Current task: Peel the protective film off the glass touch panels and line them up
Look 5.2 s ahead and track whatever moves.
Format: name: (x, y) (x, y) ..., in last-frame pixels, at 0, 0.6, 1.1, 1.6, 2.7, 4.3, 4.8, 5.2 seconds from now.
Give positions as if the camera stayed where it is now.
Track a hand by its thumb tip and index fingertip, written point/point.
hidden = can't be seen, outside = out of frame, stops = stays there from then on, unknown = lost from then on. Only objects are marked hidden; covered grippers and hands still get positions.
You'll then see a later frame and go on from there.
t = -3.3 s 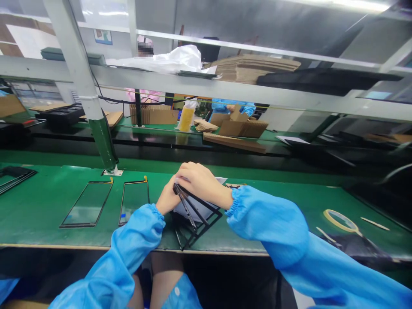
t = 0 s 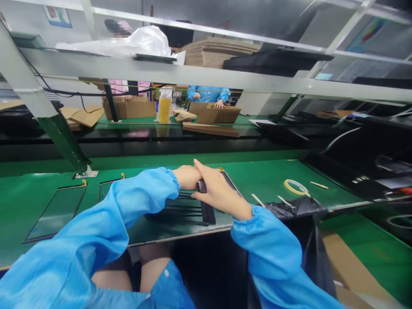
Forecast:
bundle of black plastic frames: (183, 206) (183, 192) (184, 186) (178, 198) (183, 190) (211, 202) (173, 195) (176, 192)
left hand: (196, 187)/(206, 180) (192, 180)/(200, 161) (180, 171)/(181, 160) (175, 177)/(176, 173) (173, 208)/(172, 170) (143, 166)/(151, 165) (176, 171)/(181, 170) (174, 163)/(179, 162)
right hand: (193, 192)/(193, 159) (201, 189)/(215, 158) unknown

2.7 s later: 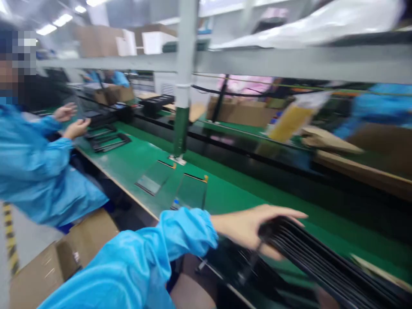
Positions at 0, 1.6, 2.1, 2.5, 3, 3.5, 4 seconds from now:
bundle of black plastic frames: (322, 262) outside (278, 244) (289, 246) (307, 250) (286, 249) (262, 249)
left hand: (303, 281)/(311, 218) (248, 180)/(259, 184) (311, 220)/(318, 222) (327, 212)/(327, 212) (321, 238)/(326, 213) (258, 245)/(274, 200) (251, 220)/(270, 201)
right hand: (290, 261)/(304, 238) (392, 291)/(383, 290) (310, 230)/(298, 229) unknown

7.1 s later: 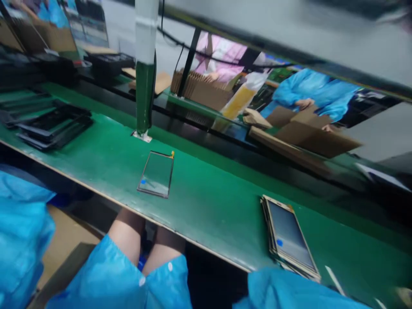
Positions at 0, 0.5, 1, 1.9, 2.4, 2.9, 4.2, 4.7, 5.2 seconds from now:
stack of glass touch panels: (290, 239) (290, 239) (290, 239) (237, 209) (245, 212) stops
glass touch panel with blue tab: (290, 234) (290, 234) (290, 234) (234, 203) (238, 203) (249, 213) (174, 260) (198, 199) (194, 187)
thin tan adhesive backing strip: hidden hidden hidden hidden hidden hidden (224, 246) (250, 289) hidden
thin tan adhesive backing strip: hidden hidden hidden hidden hidden (237, 239) (131, 264) (184, 229) (192, 222)

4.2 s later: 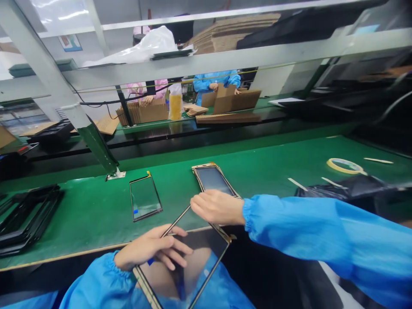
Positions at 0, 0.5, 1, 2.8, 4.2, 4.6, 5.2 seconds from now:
glass touch panel with blue tab: (183, 262) (181, 201) (171, 194) (153, 212) (96, 207) stops
thin tan adhesive backing strip: (209, 222) (236, 239) hidden hidden hidden hidden hidden
thin tan adhesive backing strip: (147, 289) (183, 232) (184, 222) (194, 207) hidden hidden hidden
left hand: (179, 238)/(184, 238) (173, 200)/(173, 189) (165, 195)/(164, 184) (146, 221)/(146, 207) (93, 202)/(90, 199) (100, 200)/(93, 195) (211, 194)/(205, 181)
right hand: (196, 206)/(198, 210) (268, 273)/(255, 269) unknown

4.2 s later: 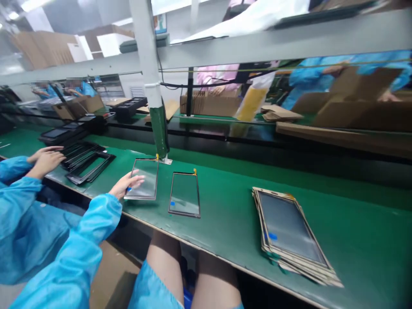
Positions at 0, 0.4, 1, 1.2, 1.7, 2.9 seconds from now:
left hand: (142, 174)/(140, 170) (148, 175)/(143, 167) (279, 232)/(272, 209) (277, 224)/(281, 216) (271, 242)/(280, 241) (269, 211)/(267, 207)

